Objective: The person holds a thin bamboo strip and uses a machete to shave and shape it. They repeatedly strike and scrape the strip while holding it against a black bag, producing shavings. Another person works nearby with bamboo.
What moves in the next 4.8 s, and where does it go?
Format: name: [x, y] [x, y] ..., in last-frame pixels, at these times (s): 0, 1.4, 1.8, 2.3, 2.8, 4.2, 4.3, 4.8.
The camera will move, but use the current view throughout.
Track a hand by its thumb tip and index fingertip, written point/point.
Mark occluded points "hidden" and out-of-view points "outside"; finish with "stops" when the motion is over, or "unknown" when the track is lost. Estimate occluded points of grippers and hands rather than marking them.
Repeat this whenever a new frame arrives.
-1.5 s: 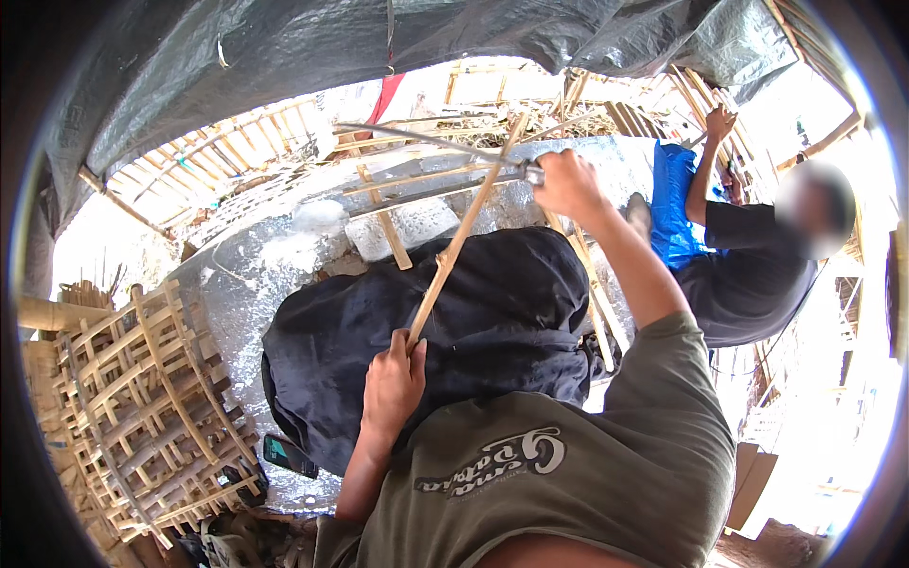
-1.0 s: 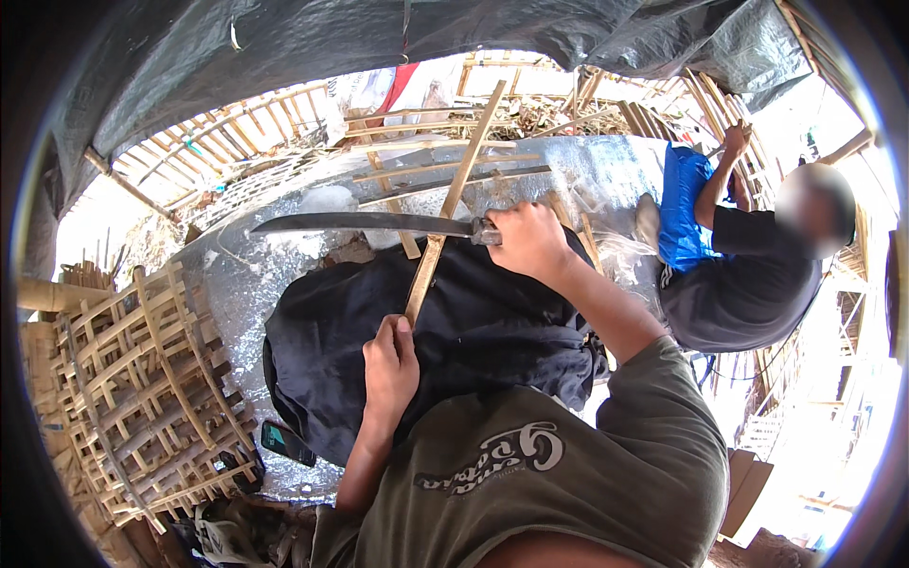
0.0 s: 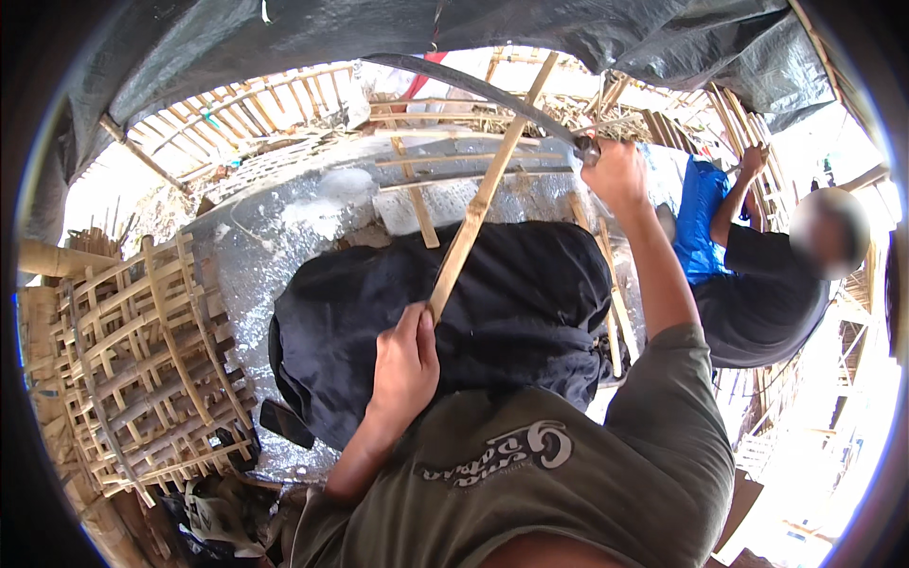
machete: [497, 95] [472, 100] [529, 90] [560, 91] [533, 92] [621, 119] [621, 143] [569, 200]
bamboo strip with a knot: [477, 210] [466, 220] [472, 227] [461, 245] [454, 241] [459, 248] [470, 243] [484, 236]
left hand: [425, 319]/[430, 317] [420, 327]/[426, 320] [419, 327]/[423, 321] [406, 338]/[413, 337] [412, 332]/[419, 336] [408, 334]/[418, 338] [422, 330]/[429, 331] [445, 331]/[448, 324]
right hand: [588, 162]/[593, 153] [570, 157]/[573, 157] [603, 147]/[606, 142] [604, 153]/[610, 148] [574, 162]/[581, 161] [588, 200]/[585, 209] [575, 215]/[563, 221] [538, 256]/[512, 245]

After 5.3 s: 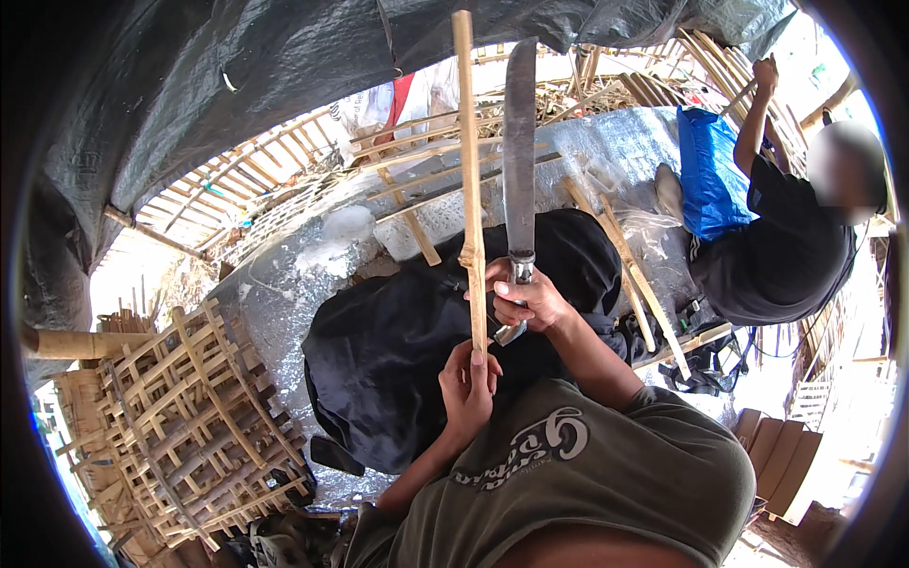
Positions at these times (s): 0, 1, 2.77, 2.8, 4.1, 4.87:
machete: [520, 185] [451, 160] [562, 105] [545, 118] [561, 90] [526, 109]
bamboo strip with a knot: [473, 257] [451, 264] [368, 184] [376, 186] [421, 274] [415, 290]
left hand: [478, 349]/[489, 343] [354, 250]/[317, 203] [340, 275]/[345, 312] [352, 274]/[360, 313] [396, 342]/[409, 371] [383, 352]/[387, 375]
right hand: [497, 287]/[480, 281] [475, 300]/[472, 288] [564, 207]/[568, 199] [549, 211]/[554, 205] [574, 184]/[568, 194] [576, 220]/[577, 231]

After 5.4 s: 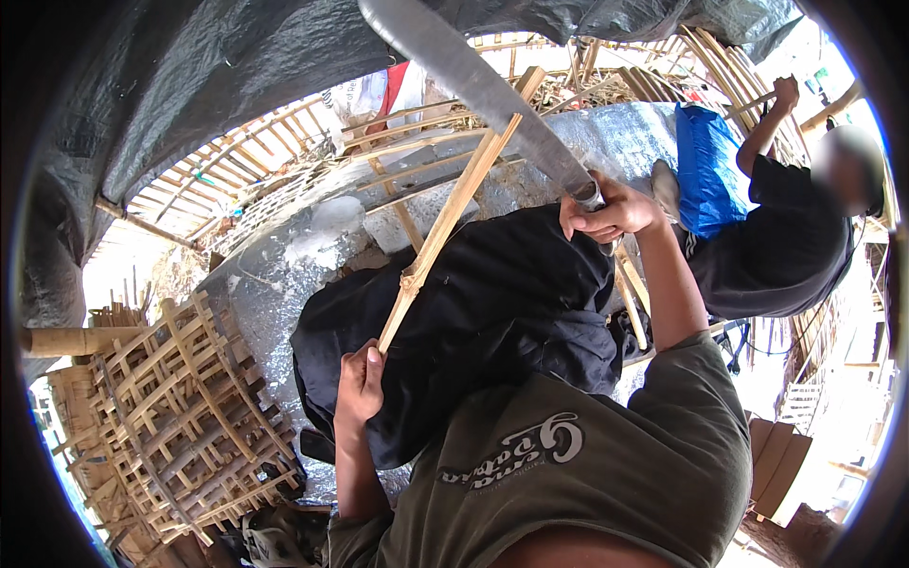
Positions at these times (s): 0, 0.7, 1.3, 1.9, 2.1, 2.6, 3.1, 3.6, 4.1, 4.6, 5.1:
machete: [497, 102] [430, 173] [436, 193] [453, 226] [455, 225] [453, 235] [447, 228] [425, 241] [444, 207] [459, 207] [485, 193]
bamboo strip with a knot: [412, 281] [428, 252] [437, 245] [450, 255] [450, 254] [451, 259] [447, 254] [447, 255] [446, 232] [452, 241] [461, 241]
left hand: [375, 345]/[379, 368] [389, 330]/[396, 355] [405, 328]/[412, 355] [411, 341]/[409, 341] [414, 342]/[409, 333] [423, 338]/[419, 339] [415, 323]/[419, 357] [425, 322]/[428, 343] [428, 314]/[432, 334] [429, 317]/[432, 340] [430, 320]/[432, 343]
right hand: [573, 221]/[575, 228] [528, 271]/[534, 275] [524, 294]/[535, 297] [527, 320]/[538, 314] [524, 323]/[538, 318] [512, 326]/[525, 320] [505, 319]/[522, 314] [503, 297]/[512, 288] [496, 292]/[506, 291] [508, 296]/[515, 296] [529, 293]/[530, 293]

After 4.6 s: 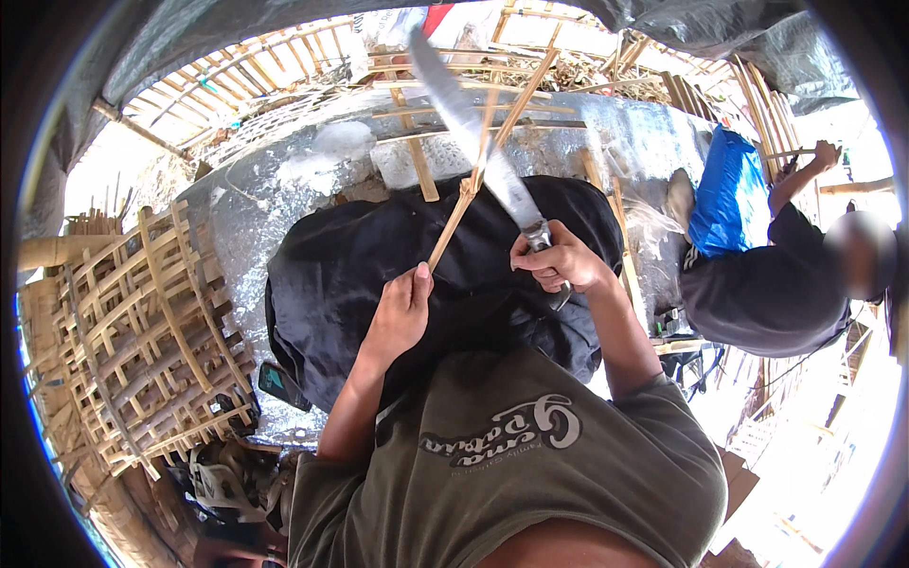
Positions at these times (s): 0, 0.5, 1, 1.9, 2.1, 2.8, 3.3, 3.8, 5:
machete: [486, 156] [519, 149] [520, 148] [567, 136] [576, 123] [598, 143] [601, 149] [603, 139] [514, 158]
bamboo strip with a knot: [469, 190] [478, 192] [493, 192] [478, 170] [506, 181] [536, 229] [542, 225] [535, 221] [514, 206]
left hand: [427, 265]/[424, 291] [428, 269]/[423, 294] [437, 266]/[432, 290] [436, 252]/[437, 277] [460, 266]/[464, 295] [406, 253]/[388, 251] [379, 209]/[377, 216] [452, 270]/[458, 263] [455, 270]/[451, 280]
right hand: [517, 261]/[522, 263] [540, 264]/[540, 264] [545, 275]/[538, 274] [548, 221]/[535, 217] [543, 195]/[527, 183] [556, 206]/[560, 220] [557, 209]/[568, 221] [552, 204]/[557, 213] [554, 280]/[553, 285]

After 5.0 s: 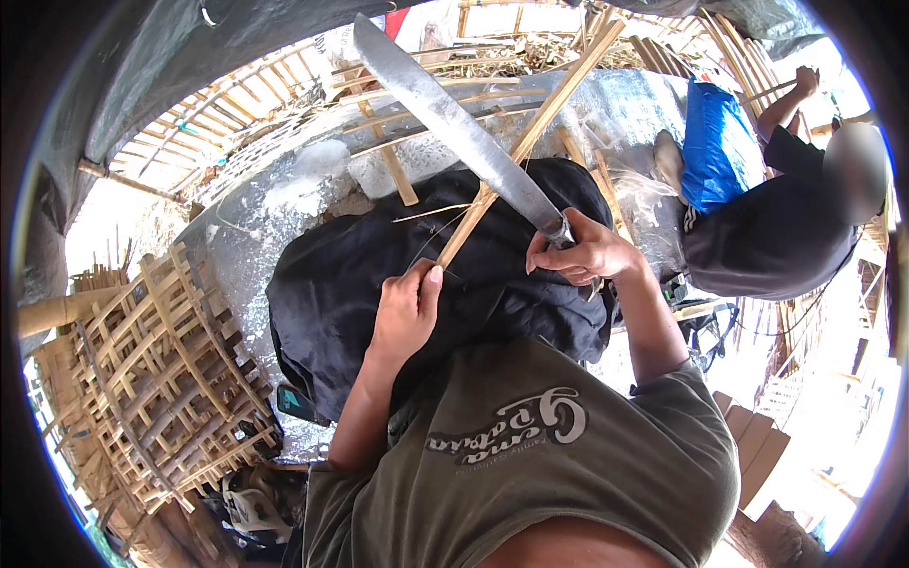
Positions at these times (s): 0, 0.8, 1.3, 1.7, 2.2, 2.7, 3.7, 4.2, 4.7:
machete: [476, 148] [422, 207] [520, 135] [527, 134] [585, 110] [485, 120] [644, 44] [449, 81] [500, 9]
bamboo strip with a knot: [487, 195] [533, 175] [516, 183] [524, 188] [519, 185] [540, 197] [527, 172] [509, 139] [449, 138]
left hand: [438, 267]/[436, 278] [464, 253]/[459, 264] [455, 255]/[452, 263] [456, 257]/[462, 275] [453, 259]/[455, 279] [481, 278]/[473, 293] [469, 274]/[466, 289] [461, 242]/[456, 255] [412, 244]/[414, 264]
right hand: [536, 263]/[538, 267] [503, 304]/[506, 302] [545, 259]/[541, 260] [543, 260]/[542, 262] [581, 204]/[588, 207] [578, 204]/[584, 199] [675, 108]/[676, 103] [578, 129]/[575, 109] [595, 61]/[600, 55]

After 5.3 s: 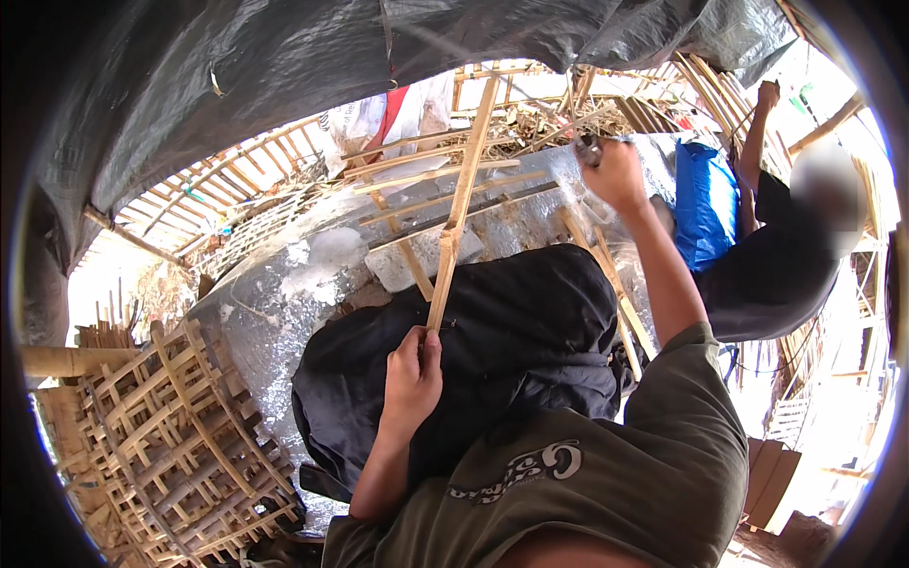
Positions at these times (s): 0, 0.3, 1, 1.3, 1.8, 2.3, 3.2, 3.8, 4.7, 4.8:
machete: [511, 88] [449, 139] [584, 47] [567, 59] [401, 222] [391, 250] [417, 196] [456, 124] [513, 130] [468, 175]
bamboo strip with a knot: [452, 236] [476, 252] [473, 263] [444, 246] [462, 257] [462, 268] [482, 267] [476, 263] [505, 293] [501, 239]
left hand: [433, 333]/[434, 347] [450, 347]/[449, 359] [440, 355]/[442, 373] [419, 340]/[430, 367] [442, 346]/[450, 372] [447, 355]/[454, 382] [460, 366]/[457, 384] [449, 371]/[448, 383] [464, 389]/[461, 392] [458, 362]/[457, 367]
right hand: [584, 159]/[586, 155] [566, 183]/[561, 168] [628, 127]/[638, 123] [607, 137]/[614, 130] [521, 250]/[517, 239] [521, 249]/[516, 237] [551, 210]/[546, 199] [574, 176]/[572, 167] [590, 172]/[594, 163] [578, 202]/[581, 192]

